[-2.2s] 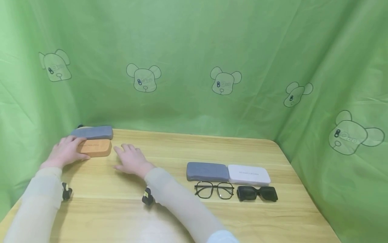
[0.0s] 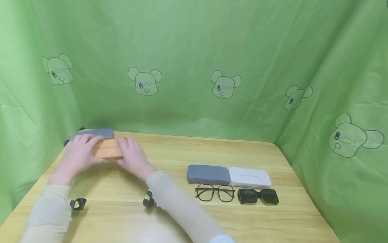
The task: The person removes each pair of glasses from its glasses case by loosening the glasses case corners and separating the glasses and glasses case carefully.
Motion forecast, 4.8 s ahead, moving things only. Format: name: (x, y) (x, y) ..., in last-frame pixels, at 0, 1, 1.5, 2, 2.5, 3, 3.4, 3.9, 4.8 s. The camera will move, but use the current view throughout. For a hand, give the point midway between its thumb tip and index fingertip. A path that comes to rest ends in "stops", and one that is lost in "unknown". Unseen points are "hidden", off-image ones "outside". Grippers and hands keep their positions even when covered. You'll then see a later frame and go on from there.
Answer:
orange glasses case: (107, 149) (127, 148) (136, 151) (146, 156) (154, 160) (162, 165) (166, 167) (168, 170) (169, 171)
left hand: (117, 149) (133, 148) (141, 151) (150, 155) (158, 159) (164, 163) (168, 166) (171, 168) (172, 169)
right hand: (128, 148) (149, 147) (158, 151) (166, 156) (173, 161) (178, 165) (181, 168) (183, 170) (185, 171)

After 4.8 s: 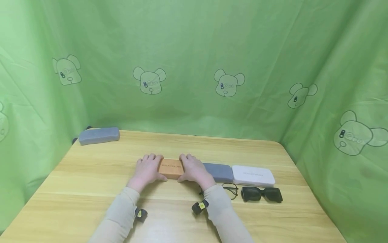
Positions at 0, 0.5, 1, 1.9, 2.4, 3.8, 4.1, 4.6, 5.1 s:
right hand: (188, 169) (187, 167) (181, 166) (179, 169) (178, 168) (180, 160) (180, 158) (179, 157) (179, 155)

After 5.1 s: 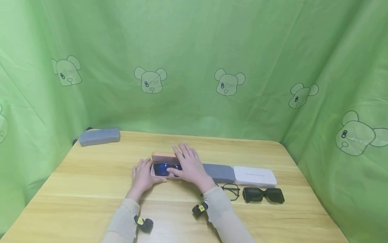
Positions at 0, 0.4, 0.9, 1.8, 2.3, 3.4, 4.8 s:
right hand: (180, 156) (180, 154) (179, 155) (178, 168) (180, 168) stops

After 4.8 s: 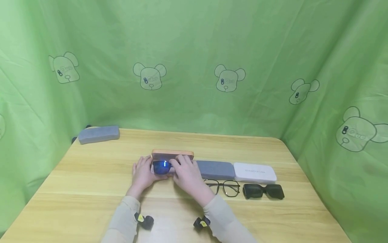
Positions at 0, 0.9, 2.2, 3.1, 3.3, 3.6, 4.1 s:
blue-lens sunglasses: (172, 167) (176, 177) (178, 184) (179, 186) stops
right hand: (182, 166) (188, 176) (189, 180) stops

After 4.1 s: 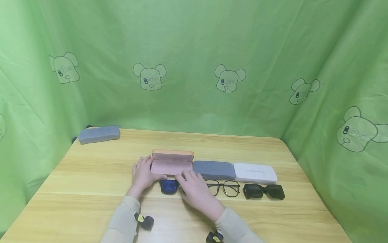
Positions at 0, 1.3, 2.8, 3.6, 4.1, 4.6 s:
right hand: (189, 182) (187, 161) (186, 145) (185, 149) (184, 156) (183, 160)

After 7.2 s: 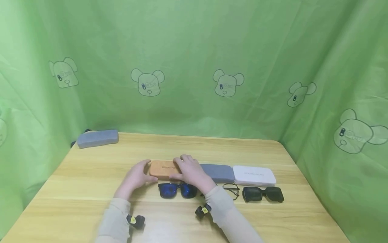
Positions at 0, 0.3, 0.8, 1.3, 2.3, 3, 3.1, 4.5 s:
left hand: (164, 168) (160, 164) (147, 154) (131, 148) (112, 137) (108, 137) stops
right hand: (181, 168) (181, 165) (171, 162) (158, 159) (135, 147) stops

